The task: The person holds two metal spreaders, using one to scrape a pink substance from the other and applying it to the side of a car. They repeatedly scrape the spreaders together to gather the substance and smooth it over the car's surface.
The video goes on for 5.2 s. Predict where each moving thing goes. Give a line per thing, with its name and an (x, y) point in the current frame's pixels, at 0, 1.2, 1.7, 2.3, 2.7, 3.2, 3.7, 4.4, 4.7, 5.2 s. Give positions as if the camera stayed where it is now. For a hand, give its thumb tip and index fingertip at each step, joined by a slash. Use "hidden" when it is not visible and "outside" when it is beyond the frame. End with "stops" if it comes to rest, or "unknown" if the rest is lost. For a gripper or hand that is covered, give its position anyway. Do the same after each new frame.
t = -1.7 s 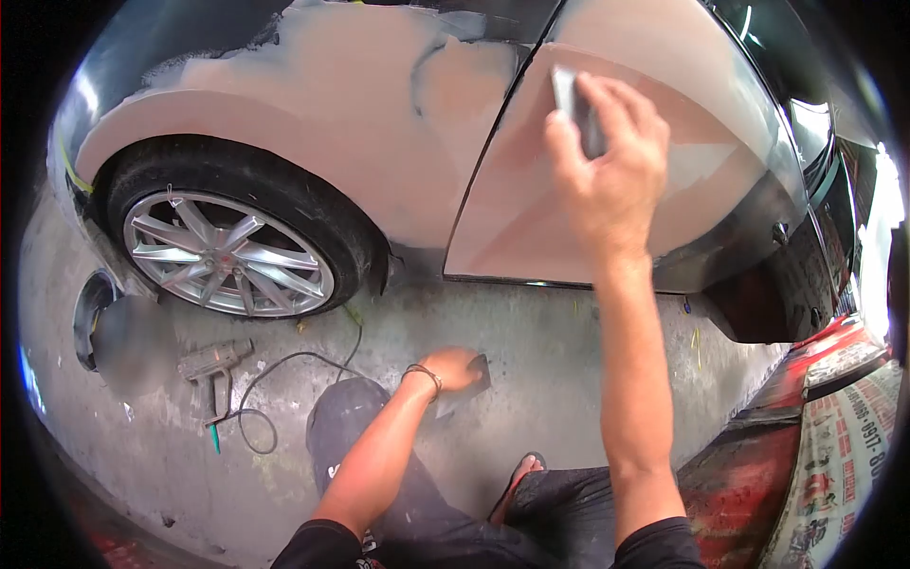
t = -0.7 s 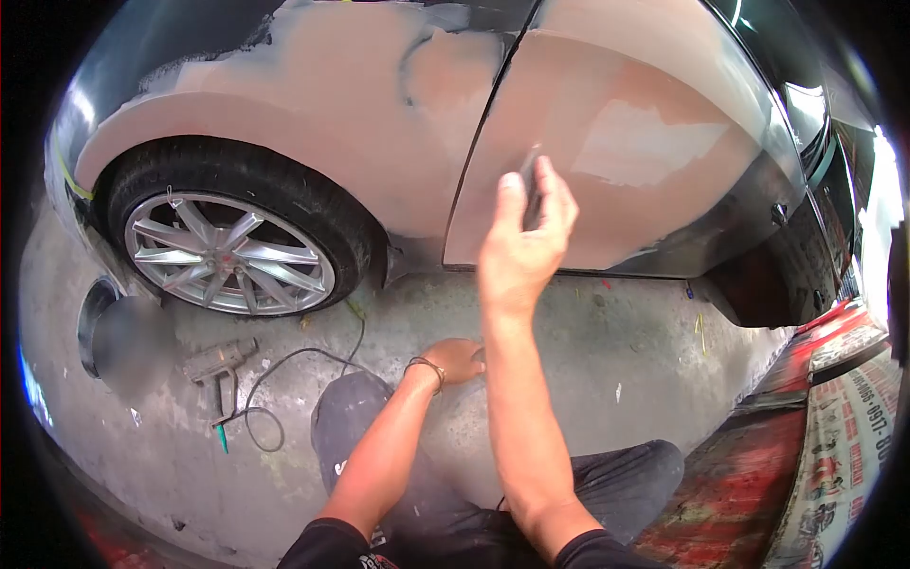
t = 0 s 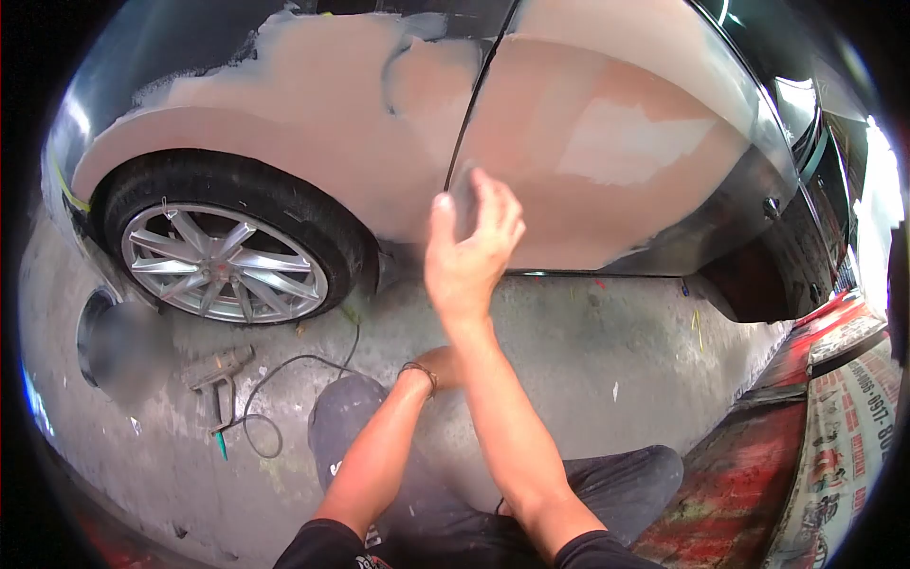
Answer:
smaller metal spreader: (465, 202) (499, 151) (650, 95) (572, 188) (540, 367) (572, 293) (590, 163) (624, 99) (628, 134) (525, 118)
larger metal spreader: hidden (468, 378) (462, 383) (482, 371) (501, 329) (460, 292) (479, 309) (484, 313) (481, 314) (472, 314)
left hand: (484, 368)/(479, 364) (477, 374)/(471, 363) (476, 368)/(473, 353) (494, 342)/(484, 332) (492, 318)/(493, 311) (448, 293)/(444, 277) (476, 303)/(470, 288) (482, 306)/(475, 290) (476, 306)/(469, 291) (466, 305)/(462, 288)
right hand: (444, 202)/(478, 175) (480, 166)/(504, 131) (642, 99)/(655, 83) (552, 208)/(560, 174) (531, 406)/(521, 372) (563, 331)/(565, 297) (583, 164)/(598, 132) (602, 105)/(627, 75) (612, 132)/(636, 114) (507, 126)/(536, 100)

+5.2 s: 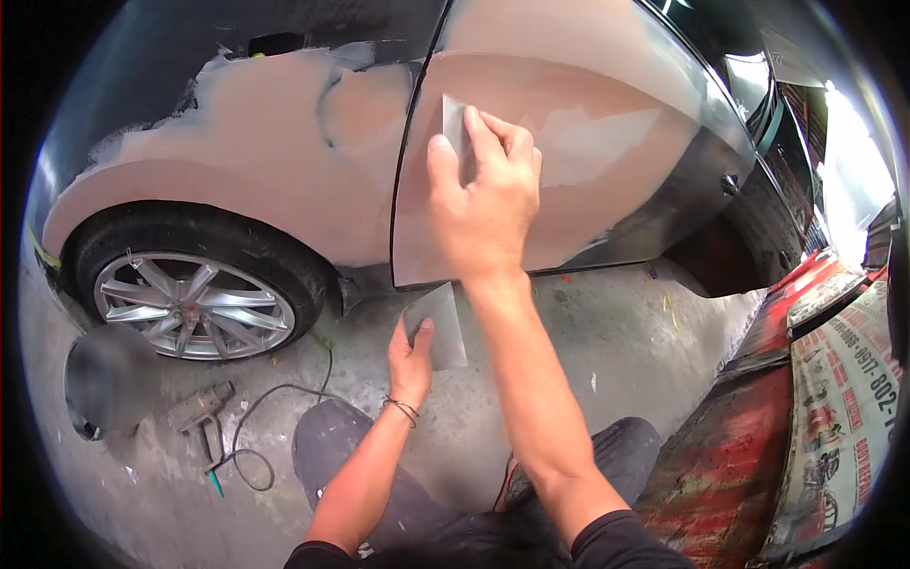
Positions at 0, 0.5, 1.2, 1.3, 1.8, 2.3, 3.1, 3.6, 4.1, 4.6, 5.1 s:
smaller metal spreader: (459, 135) (482, 113) (544, 345) (538, 342) (643, 159) (530, 126) (588, 132) (519, 259) (501, 382) (518, 355) (559, 325)
larger metal spreader: (435, 329) (438, 330) (459, 342) (464, 345) (435, 321) (457, 343) (441, 330) (453, 335) (455, 339) (459, 350) (496, 382)
left hand: (427, 320)/(423, 304) (426, 323)/(423, 307) (448, 332)/(446, 313) (461, 336)/(458, 316) (423, 317)/(415, 303) (457, 331)/(446, 316) (432, 326)/(426, 308) (423, 321)/(423, 312) (444, 334)/(435, 316) (438, 331)/(450, 331) (478, 353)/(486, 358)
right hand: (442, 146)/(470, 115) (456, 116)/(498, 95) (540, 375)/(530, 347) (532, 372)/(525, 342) (637, 162)/(639, 148) (523, 128)/(545, 106) (578, 138)/(595, 118) (506, 282)/(508, 245) (498, 417)/(482, 394) (519, 398)/(505, 369) (582, 332)/(563, 314)

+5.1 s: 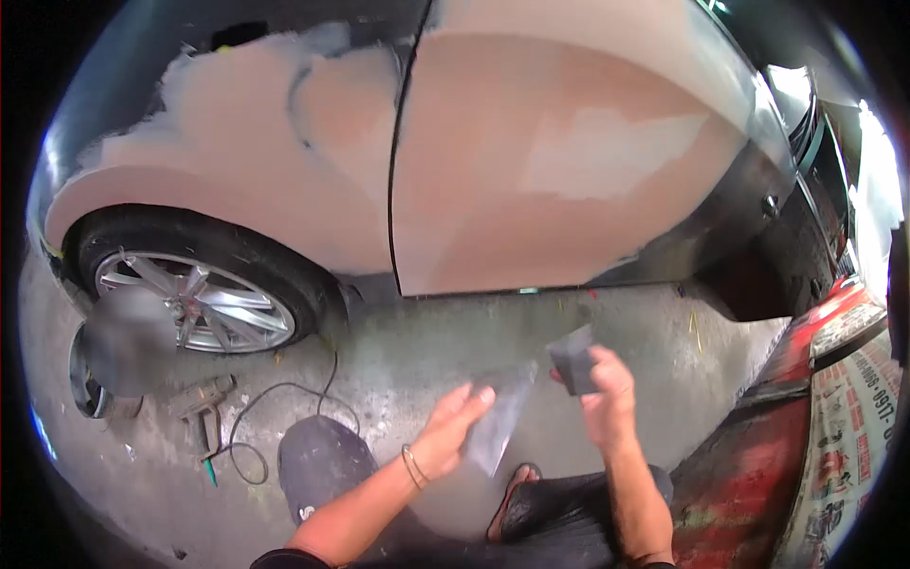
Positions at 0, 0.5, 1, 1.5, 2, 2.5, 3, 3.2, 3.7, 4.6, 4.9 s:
smaller metal spreader: (573, 360) (509, 429) (512, 414) (526, 386) (530, 379) (510, 378) (533, 372) (550, 371) (542, 383) (536, 387) (508, 391)
larger metal spreader: (496, 415) (427, 346) (437, 347) (487, 376) (443, 357) (452, 365) (479, 390) (473, 355) (501, 387) (495, 385) (471, 402)
left hand: (480, 383)/(489, 388) (425, 348)/(422, 335) (437, 351)/(440, 349) (481, 379)/(483, 377) (451, 370)/(437, 350) (466, 386)/(466, 371) (490, 402)/(494, 395) (476, 370)/(484, 371) (509, 407)/(505, 366) (512, 421)/(509, 383) (502, 431)/(502, 410)
right hand: (598, 371)/(579, 347) (526, 409)/(503, 413) (522, 394)/(505, 406) (534, 382)/(519, 384) (529, 374)/(526, 366) (502, 374)/(498, 372) (524, 375)/(522, 366) (546, 371)/(535, 366) (536, 378)/(530, 368) (525, 381)/(542, 368) (497, 397)/(516, 376)

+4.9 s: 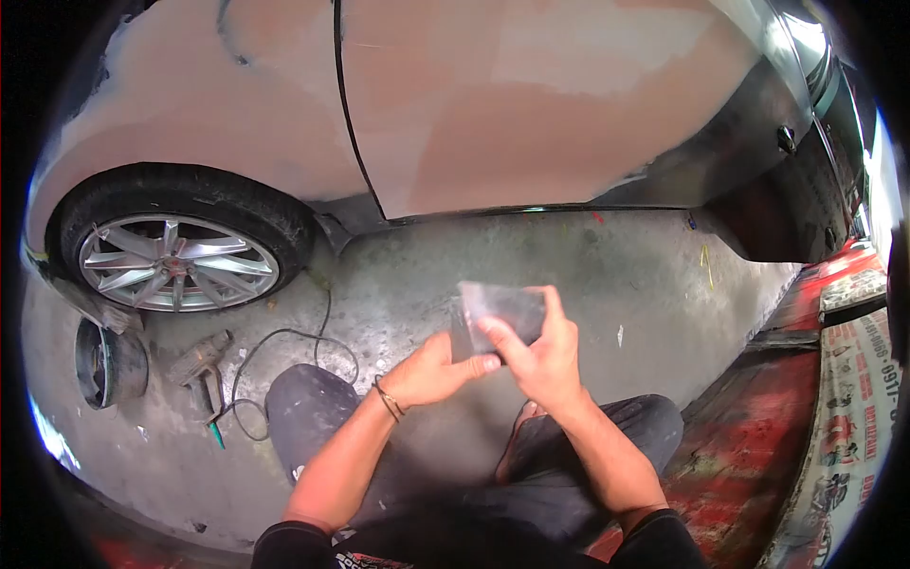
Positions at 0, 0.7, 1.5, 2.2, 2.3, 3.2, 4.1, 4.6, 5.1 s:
smaller metal spreader: (502, 316) (512, 307) (527, 309) (556, 279) (555, 278) (517, 298) (490, 210) (417, 64) (450, 87)
larger metal spreader: (462, 330) (465, 322) (494, 333) (480, 293) (491, 301) (476, 332) (431, 267) (444, 270) (440, 271)
left hand: (498, 363)/(499, 339) (492, 350)/(491, 329) (471, 321)/(522, 333) (475, 301)/(459, 277) (489, 319)/(466, 295) (480, 324)/(487, 312) (419, 260)/(422, 258) (430, 264)/(433, 262) (428, 267)/(430, 262)
right hand: (489, 323)/(511, 298) (494, 307)/(514, 290) (519, 304)/(530, 280) (553, 272)/(568, 254) (550, 274)/(569, 255) (523, 314)/(515, 279) (518, 207)/(486, 162) (398, 100)/(382, 26) (423, 128)/(403, 89)

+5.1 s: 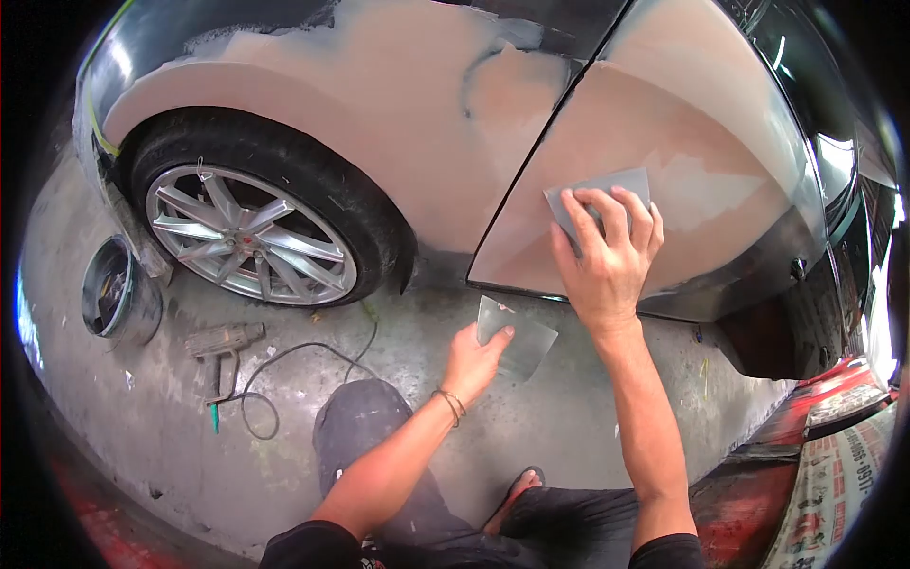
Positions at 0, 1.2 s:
right hand: (564, 230)/(568, 200) (532, 185)/(534, 188)

